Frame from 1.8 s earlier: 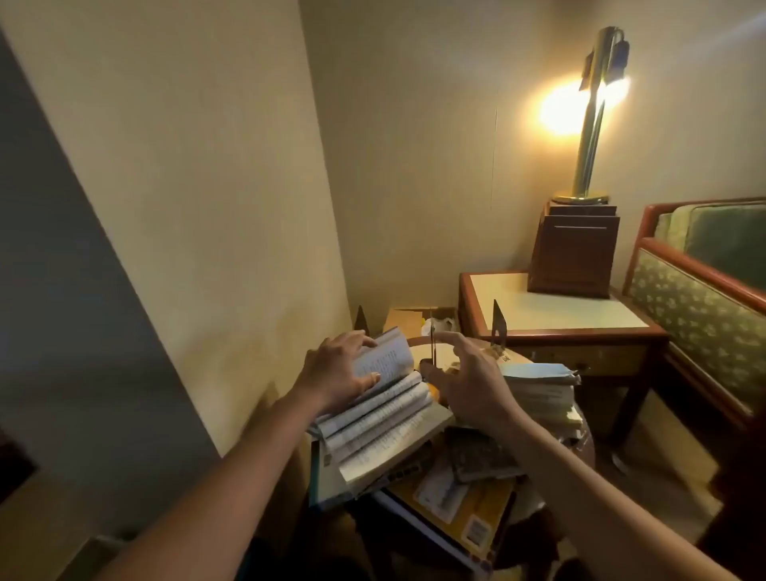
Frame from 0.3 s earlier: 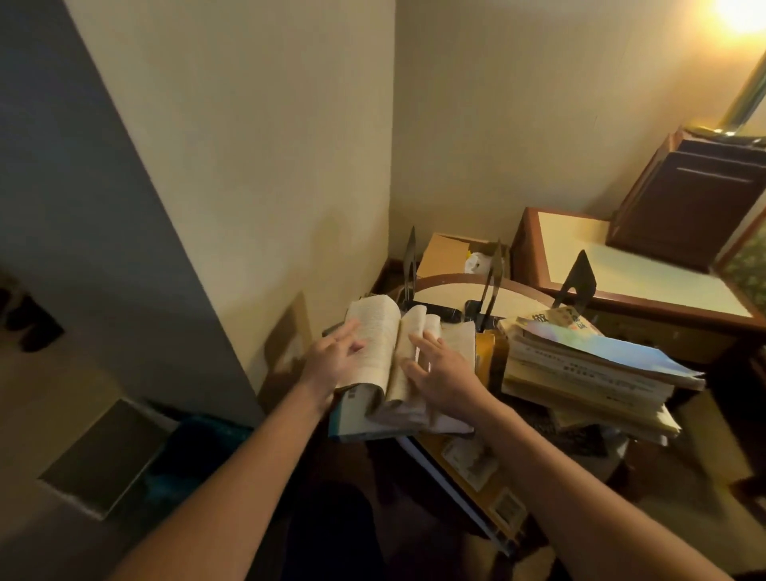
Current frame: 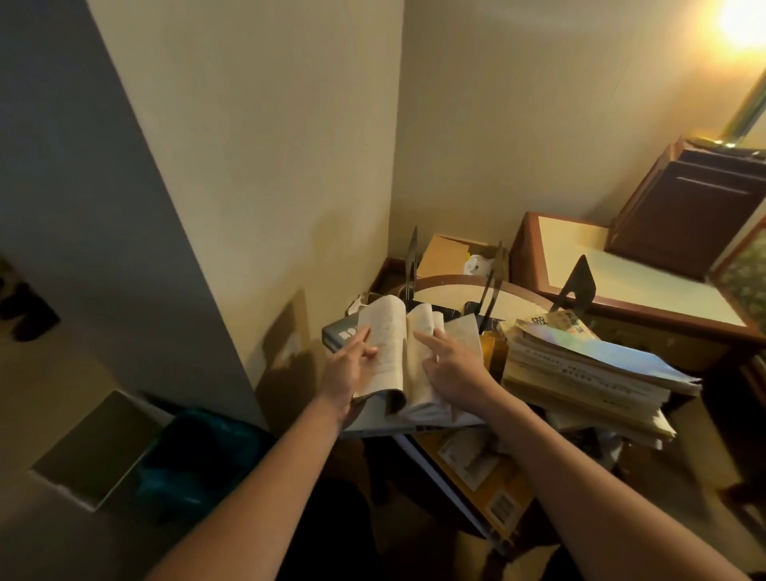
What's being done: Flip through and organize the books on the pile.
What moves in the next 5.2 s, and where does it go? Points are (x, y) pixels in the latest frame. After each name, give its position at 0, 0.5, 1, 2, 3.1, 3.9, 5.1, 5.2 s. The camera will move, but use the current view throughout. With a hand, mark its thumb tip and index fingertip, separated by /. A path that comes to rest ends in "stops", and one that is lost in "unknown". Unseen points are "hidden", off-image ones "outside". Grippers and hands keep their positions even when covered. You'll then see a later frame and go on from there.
gray paperback book: (405, 359) (409, 356) (407, 357) (407, 355) (420, 358) stops
left hand: (375, 344)/(373, 327) (370, 338)/(377, 316) (364, 343)/(366, 320) (363, 343)/(361, 316) (373, 352)/(371, 315) stops
right hand: (423, 359)/(413, 329) (420, 369)/(414, 346) (421, 411)/(418, 348) (430, 401)/(424, 343) (473, 337)/(457, 351) (479, 330)/(469, 339) (459, 319)/(464, 280) (448, 330)/(452, 295)

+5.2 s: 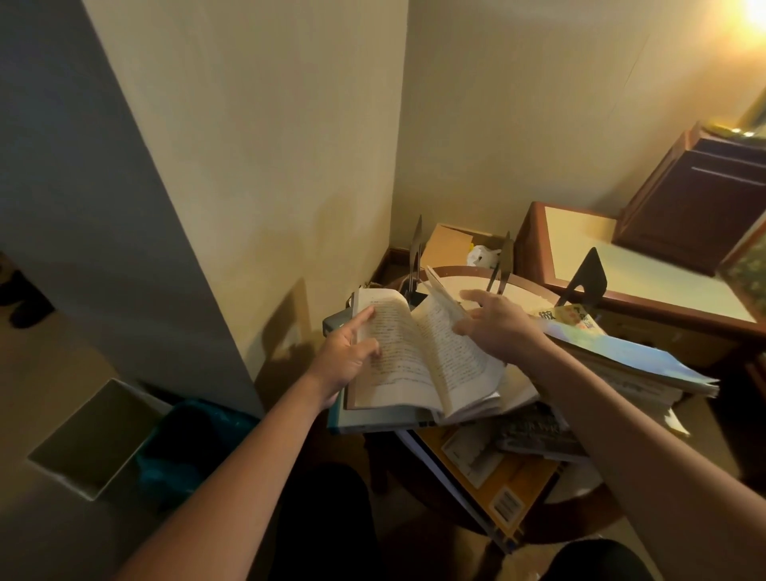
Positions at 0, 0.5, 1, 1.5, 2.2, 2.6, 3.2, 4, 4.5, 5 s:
gray paperback book: (427, 357) (417, 349) (410, 347) (407, 354) stops
left hand: (380, 345)/(376, 303) (387, 300)/(381, 298) (376, 323)/(349, 293) (379, 339)/(381, 321) (368, 369)/(373, 344) (366, 331)/(369, 316) (366, 348)/(370, 328) (363, 363)/(367, 339) (367, 346)/(366, 330) (365, 344)/(369, 328)
right hand: (455, 325)/(459, 288) (397, 321)/(401, 307) (388, 335)/(396, 309) (384, 344)/(389, 317) stops

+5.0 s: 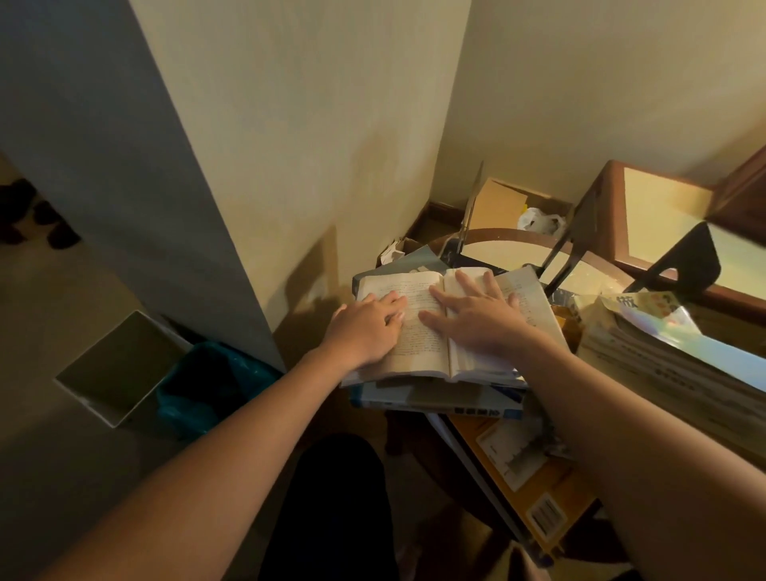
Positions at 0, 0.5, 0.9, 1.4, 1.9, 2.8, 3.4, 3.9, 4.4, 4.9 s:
left hand: (402, 311)/(407, 292) (408, 327)/(395, 298) (406, 331)/(387, 300) (402, 343)/(392, 299) (413, 335)/(408, 286) (423, 307)/(385, 282) (413, 316)/(416, 285) (414, 307)/(416, 284) (417, 300)/(422, 278) (413, 345)/(415, 311)
right hand: (421, 314)/(430, 282) (421, 313)/(429, 281) (422, 312)/(430, 280) (431, 320)/(447, 275) (474, 286)/(485, 274) (428, 319)/(438, 281) (431, 326)/(445, 286) stops

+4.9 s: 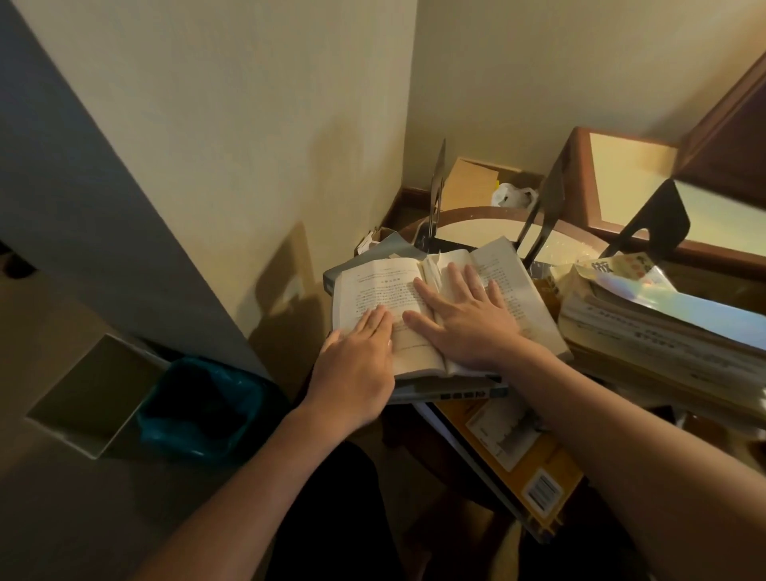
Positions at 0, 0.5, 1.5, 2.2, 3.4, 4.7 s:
left hand: (389, 337)/(388, 302) (382, 295)/(379, 272) (380, 321)/(340, 300) (390, 318)/(363, 274) (392, 309)/(354, 249) (388, 310)/(365, 266)
right hand: (406, 315)/(415, 273) (404, 313)/(413, 272) (403, 310)/(412, 272) (434, 334)/(436, 290) (439, 288)/(442, 253) (401, 305)/(395, 272)

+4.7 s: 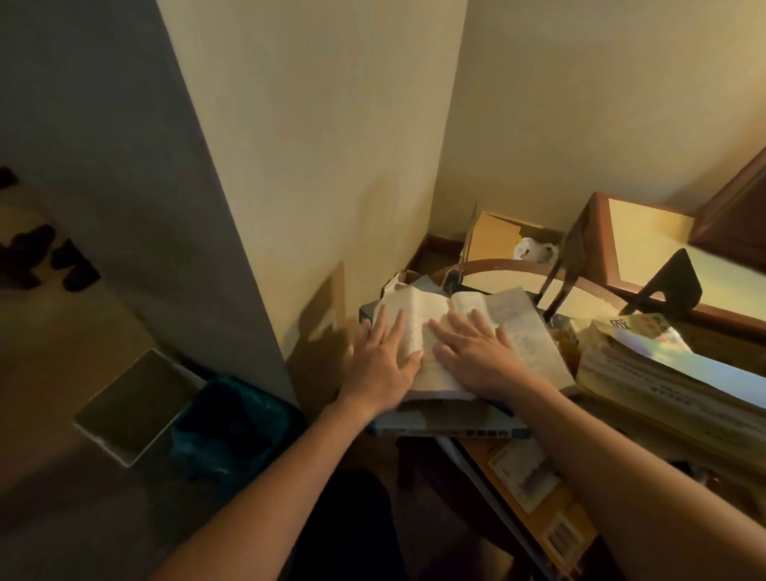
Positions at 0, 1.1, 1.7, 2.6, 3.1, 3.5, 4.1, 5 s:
gray paperback book: (455, 347) (458, 347) (461, 348) (460, 348) (459, 345) (461, 346) (463, 347) (456, 390)
left hand: (422, 347)/(404, 306) (408, 328)/(409, 322) (415, 352)/(419, 321) (415, 325)/(416, 305) (415, 372)/(418, 336) (419, 325)/(409, 303) (421, 339)/(395, 305) (413, 388)/(409, 344)
right hand: (434, 344)/(429, 313) (433, 347)/(429, 317) (433, 347)/(429, 317) (433, 346)/(427, 320) (433, 349)/(428, 319) (433, 347)/(428, 319) (431, 355)/(434, 322) (503, 428)/(535, 379)

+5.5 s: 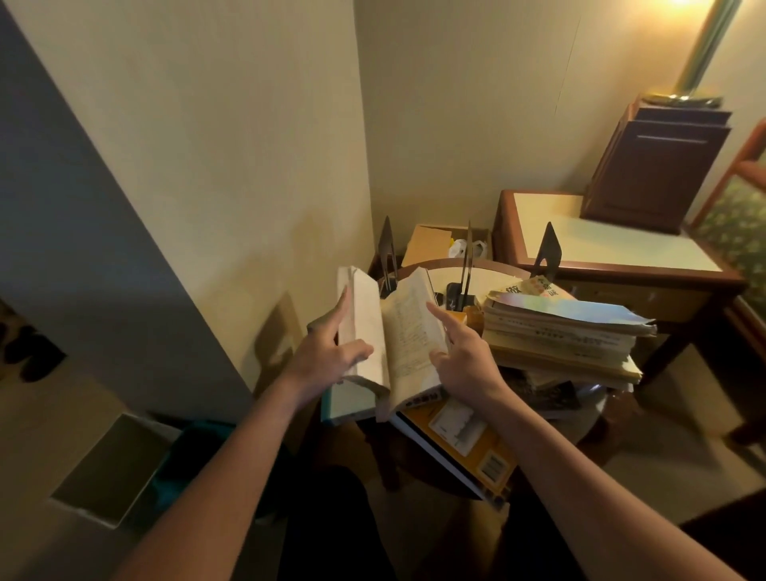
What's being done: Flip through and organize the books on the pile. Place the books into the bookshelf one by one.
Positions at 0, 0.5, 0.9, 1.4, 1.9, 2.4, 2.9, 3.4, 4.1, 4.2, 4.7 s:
gray paperback book: (385, 345) (412, 346) (403, 335) (417, 312) (427, 302) (440, 289) (456, 304) (476, 339) (409, 250) (406, 231) (413, 239)
left hand: (375, 339)/(352, 283) (407, 344)/(414, 335) (387, 310)/(369, 294) (406, 271)/(399, 248) (424, 248)/(410, 225) (442, 227)/(425, 212) (445, 254)/(437, 224) (411, 257)/(426, 233) (404, 210)/(417, 199) (402, 191)/(410, 184) (405, 206)/(408, 205)
right hand: (435, 349)/(430, 296) (430, 345)/(456, 305) (435, 344)/(438, 294) (446, 272)/(444, 249) (454, 258)/(456, 238) (471, 287)/(465, 263) (485, 243)/(482, 218) (489, 288)/(489, 230) (500, 282)/(500, 247) (520, 288)/(521, 266) (521, 312)/(518, 294)

